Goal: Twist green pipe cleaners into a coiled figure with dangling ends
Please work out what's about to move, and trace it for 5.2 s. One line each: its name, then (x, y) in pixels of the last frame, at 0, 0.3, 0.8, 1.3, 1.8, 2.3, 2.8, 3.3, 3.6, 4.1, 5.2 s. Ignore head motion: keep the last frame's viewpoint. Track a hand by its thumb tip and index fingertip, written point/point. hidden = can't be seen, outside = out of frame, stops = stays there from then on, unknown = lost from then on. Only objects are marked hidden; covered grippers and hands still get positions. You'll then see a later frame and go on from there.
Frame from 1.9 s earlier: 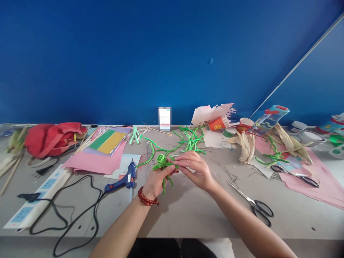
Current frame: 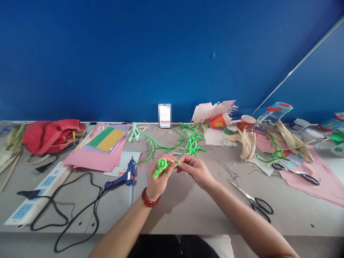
right hand: (178, 163)/(177, 166) (177, 164)/(179, 166) (175, 169)/(174, 161) (177, 169)/(176, 162) (183, 162)/(182, 166) (180, 160)/(183, 162) (181, 163)/(178, 163) (176, 168)/(177, 168) (178, 168)/(180, 170) (179, 166)/(178, 163) (181, 166)/(178, 165)

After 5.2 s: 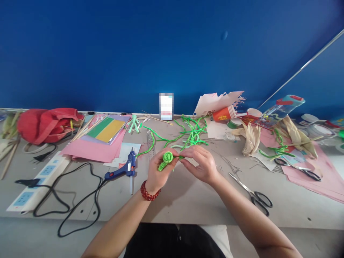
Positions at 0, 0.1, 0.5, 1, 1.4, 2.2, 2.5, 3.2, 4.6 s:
coiled green pipe cleaner figure: (167, 159) (168, 161) (169, 160) (167, 157) (167, 157) (167, 157) (167, 157) (167, 155) (180, 153)

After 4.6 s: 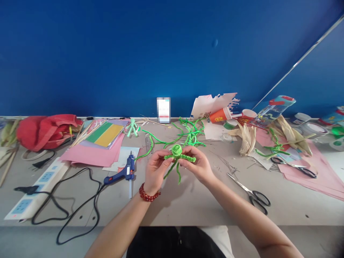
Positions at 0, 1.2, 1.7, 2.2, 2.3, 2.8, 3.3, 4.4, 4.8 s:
coiled green pipe cleaner figure: (177, 155) (178, 155) (178, 157) (173, 154) (173, 154) (172, 157) (168, 155) stops

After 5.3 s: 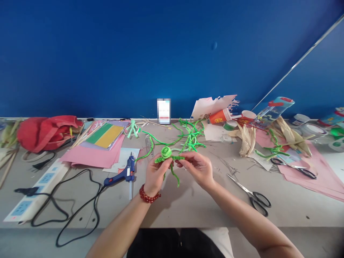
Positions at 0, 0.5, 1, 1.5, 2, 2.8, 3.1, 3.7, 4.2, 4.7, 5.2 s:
coiled green pipe cleaner figure: (167, 156) (169, 154) (175, 157) (178, 156) (185, 159) (191, 158) (191, 159) (189, 161) stops
left hand: (171, 158)/(171, 160) (173, 159)/(171, 154) (176, 160)/(172, 151) (174, 161)/(173, 158) (173, 162)/(175, 160) (171, 161)/(174, 158) (173, 160)/(173, 157) (174, 163)/(175, 160) (176, 165)/(176, 163) stops
right hand: (181, 161)/(180, 159) (183, 158)/(182, 154) (177, 162)/(179, 160) (181, 160)/(183, 157) (180, 163)/(182, 161) (184, 161)/(184, 161) (183, 162)/(184, 162) (182, 164)/(181, 166) stops

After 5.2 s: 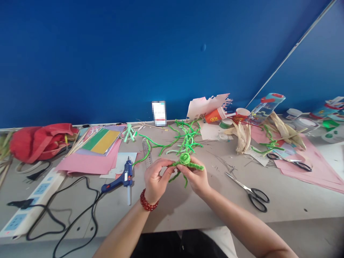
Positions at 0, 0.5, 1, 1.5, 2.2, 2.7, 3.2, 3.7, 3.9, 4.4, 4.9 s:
coiled green pipe cleaner figure: (185, 162) (185, 162) (186, 161) (184, 161) (184, 162) (184, 162) (184, 163) (185, 162) (185, 162) (182, 160) (175, 157)

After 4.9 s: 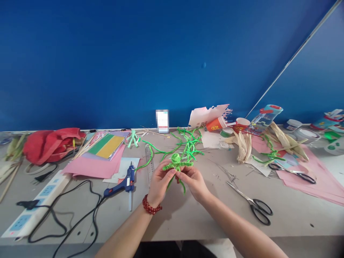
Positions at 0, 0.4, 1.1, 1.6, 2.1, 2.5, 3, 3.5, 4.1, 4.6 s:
coiled green pipe cleaner figure: (176, 163) (167, 160) (158, 155) (167, 159) (176, 163) (185, 158) (175, 166) (166, 158) (168, 162) (173, 163)
green pipe cleaner strand: hidden hidden hidden hidden hidden hidden hidden (183, 143) (180, 160) (182, 161)
left hand: (174, 170)/(174, 164) (169, 163)/(168, 167) (161, 158)/(160, 160) (171, 163)/(169, 164) (178, 168)/(174, 158) (180, 169)/(177, 173) (180, 170)/(178, 168) (171, 162)/(171, 169) (171, 165)/(170, 169) (175, 166)/(173, 170)
right hand: (176, 173)/(176, 175) (172, 176)/(174, 180) (175, 171)/(177, 180) (173, 171)/(176, 174) (177, 169)/(179, 167) (184, 161)/(187, 161) (180, 168)/(179, 165) (182, 143)/(180, 145) (178, 166)/(175, 168) (181, 165)/(180, 169)

